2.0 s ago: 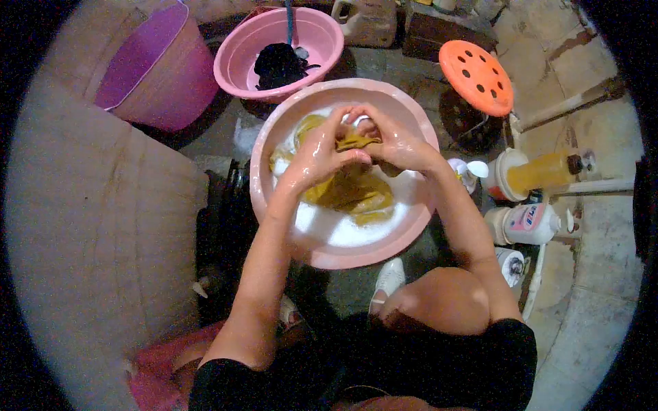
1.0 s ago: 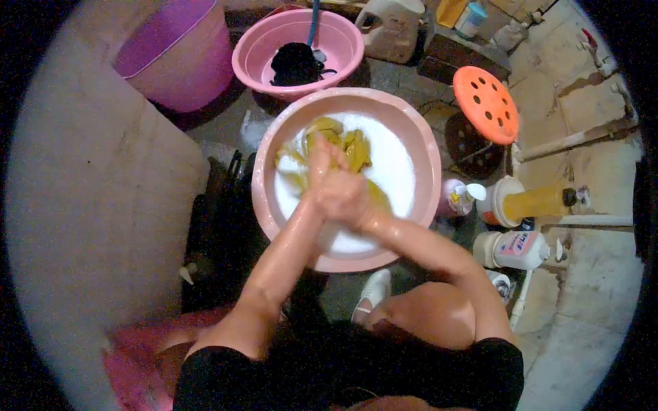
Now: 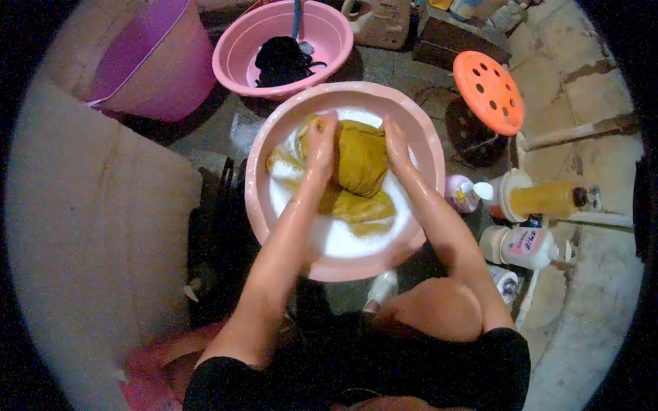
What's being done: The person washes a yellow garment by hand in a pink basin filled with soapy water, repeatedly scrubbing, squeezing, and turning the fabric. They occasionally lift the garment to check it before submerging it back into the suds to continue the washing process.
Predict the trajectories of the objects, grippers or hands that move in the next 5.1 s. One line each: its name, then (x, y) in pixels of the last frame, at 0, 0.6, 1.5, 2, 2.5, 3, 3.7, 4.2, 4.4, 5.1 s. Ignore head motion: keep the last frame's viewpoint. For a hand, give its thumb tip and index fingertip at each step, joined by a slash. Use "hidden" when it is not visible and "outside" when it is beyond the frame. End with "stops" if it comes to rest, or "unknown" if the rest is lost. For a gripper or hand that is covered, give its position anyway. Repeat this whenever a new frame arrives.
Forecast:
mustard-yellow garment: (353, 173) (347, 185) (320, 170) (317, 174) (356, 185) (337, 184) (339, 180) (328, 182) (335, 159) (347, 171)
left hand: (328, 114)/(337, 120) (352, 133)/(342, 125) (326, 141)/(342, 145) (337, 151)/(344, 155) (313, 124)/(336, 127) (355, 163)/(369, 160) (344, 152)/(361, 149) (329, 172)/(332, 131) (332, 161)/(330, 138) (371, 202)/(388, 189)
right hand: (380, 119)/(378, 133) (364, 127)/(366, 116) (323, 161)/(325, 162) (351, 134)/(353, 149) (377, 118)/(379, 116) (373, 138)/(371, 144) (366, 148)/(363, 155) (346, 196)/(355, 163) (351, 198)/(353, 173) (363, 145)/(365, 129)

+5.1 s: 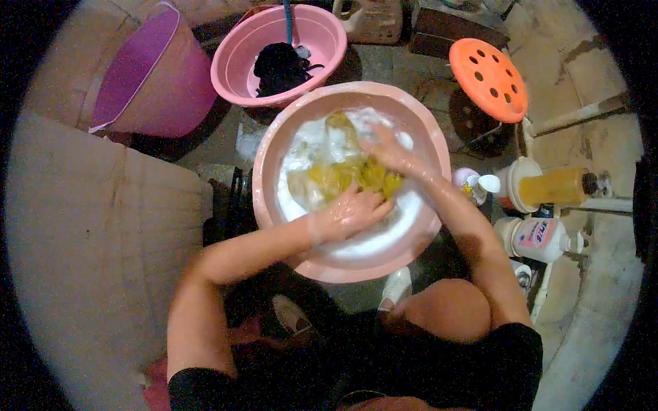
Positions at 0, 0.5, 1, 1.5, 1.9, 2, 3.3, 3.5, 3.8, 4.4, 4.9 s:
mustard-yellow garment: (350, 175) (335, 198) (343, 163) (345, 200) (352, 204) (352, 179) (364, 200) (350, 192) (346, 196) (342, 176) (345, 197)
left hand: (375, 206)/(390, 192) (335, 183)/(338, 158) (365, 189)/(357, 174) (335, 199)/(334, 173) (326, 163)/(321, 147) (341, 173)/(339, 145) (345, 224)/(345, 186) (345, 206)/(336, 165) (334, 189)/(326, 174) (353, 228)/(360, 191) (331, 196)/(328, 170)
right hand: (365, 146)/(366, 130) (362, 189)/(361, 173) (374, 157)/(364, 159) (350, 198)/(353, 190) (358, 157)/(360, 161) (360, 134)/(357, 136) (365, 187)/(371, 159) (352, 198)/(360, 168) (357, 182)/(353, 176) (373, 154)/(382, 133) (346, 167)/(347, 165)

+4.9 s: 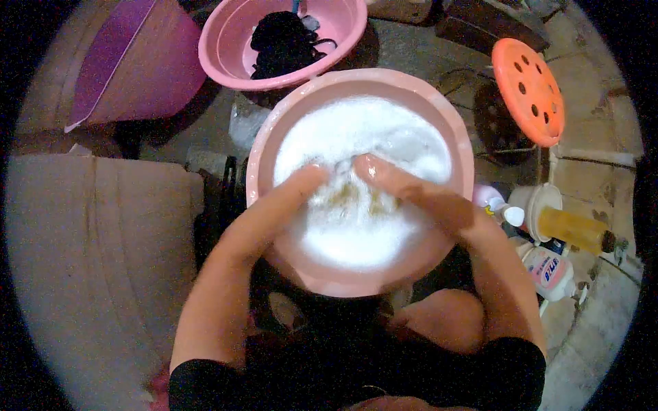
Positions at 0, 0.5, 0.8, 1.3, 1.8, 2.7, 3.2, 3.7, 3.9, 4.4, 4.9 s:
mustard-yellow garment: (352, 197) (364, 190) (359, 188) (361, 197) (352, 182) (359, 196) (347, 176) (322, 180) (329, 200) (356, 177) (340, 185)
left hand: (336, 192)/(333, 161) (366, 214)/(347, 158) (348, 208)/(350, 167) (358, 145)/(349, 145) (340, 207)/(352, 169) (284, 112)/(278, 120) (359, 216)/(358, 167) (369, 175)/(362, 159) (381, 161)/(399, 168) (358, 164)/(377, 164) (387, 170)/(384, 161)
right hand: (357, 168)/(357, 163) (361, 172)/(368, 149) (360, 193)/(361, 170) (365, 145)/(371, 130) (360, 198)/(362, 170) (463, 127)/(435, 118) (395, 169)/(398, 149) (388, 155)/(386, 144) (364, 190)/(370, 178) (356, 191)/(357, 187) (370, 176)/(373, 179)

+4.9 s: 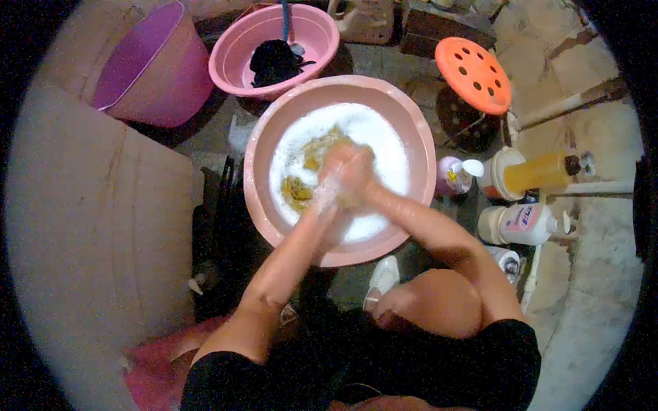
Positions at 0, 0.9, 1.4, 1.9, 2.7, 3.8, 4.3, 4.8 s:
mustard-yellow garment: (321, 166) (342, 136) (337, 138) (331, 170) (348, 153) (339, 158) (341, 164) (346, 165)
left hand: (360, 156)/(358, 152) (305, 117)/(314, 112) (279, 108)/(293, 104) (324, 132)/(343, 140) (326, 108)/(350, 114) (329, 145)/(343, 139) (341, 153)/(355, 147) (347, 136)/(355, 134)
right hand: (342, 150)/(345, 153) (384, 112)/(379, 97) (384, 106)/(377, 99) (331, 128)/(340, 133) (342, 116)/(345, 97) (318, 156)/(324, 149) (348, 144)/(349, 148) (361, 130)/(373, 126)

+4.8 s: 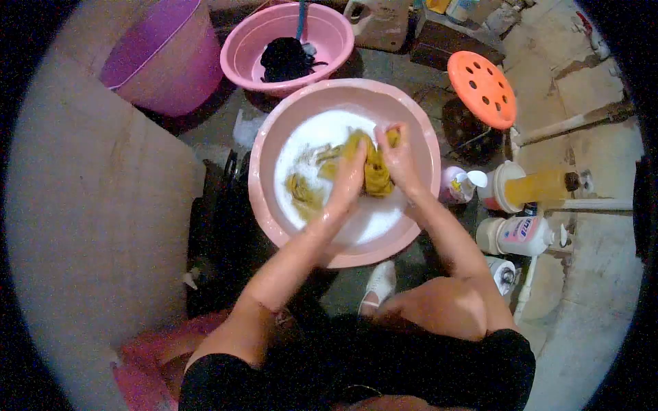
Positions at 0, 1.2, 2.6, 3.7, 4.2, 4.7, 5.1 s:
mustard-yellow garment: (355, 167) (342, 153) (328, 168) (349, 174) (347, 169) (347, 161) (344, 160)
left hand: (359, 139)/(366, 137) (334, 164)/(337, 147) (319, 154)/(332, 147) (337, 173)/(334, 157) (331, 128)/(352, 141) (321, 151)/(336, 150) (321, 143)/(340, 142)
right hand: (373, 134)/(384, 131) (374, 158)/(381, 130) (340, 161)/(345, 159) (360, 152)/(364, 154) (337, 165)/(342, 155) (322, 167)/(325, 162) (320, 172)/(324, 173)

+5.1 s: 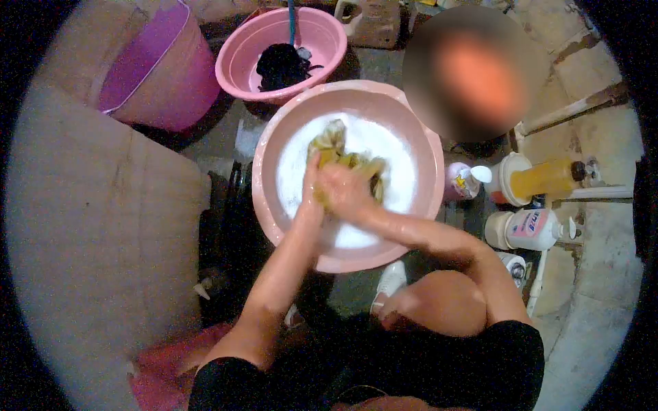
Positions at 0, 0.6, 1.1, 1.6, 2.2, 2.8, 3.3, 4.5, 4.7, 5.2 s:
mustard-yellow garment: (344, 164) (338, 160) (332, 168) (342, 168) (350, 149) (346, 149) (342, 157) (336, 153) (336, 155) (323, 153)
left hand: (320, 149)/(340, 147) (283, 126)/(294, 130) (321, 142)/(343, 144) (332, 155)/(354, 155) (313, 119)/(325, 122) (347, 148)/(337, 144) (347, 150)/(357, 148) (314, 146)/(307, 149) (317, 151)/(317, 152) (325, 133)/(337, 147)
right hand: (320, 179)/(325, 179) (378, 160)/(376, 151) (321, 210)/(322, 202) (352, 152)/(358, 154) (378, 125)/(382, 130) (374, 159)/(381, 156) (356, 157)/(361, 155) (369, 151)/(372, 126) (361, 173)/(366, 158) (323, 190)/(331, 174)

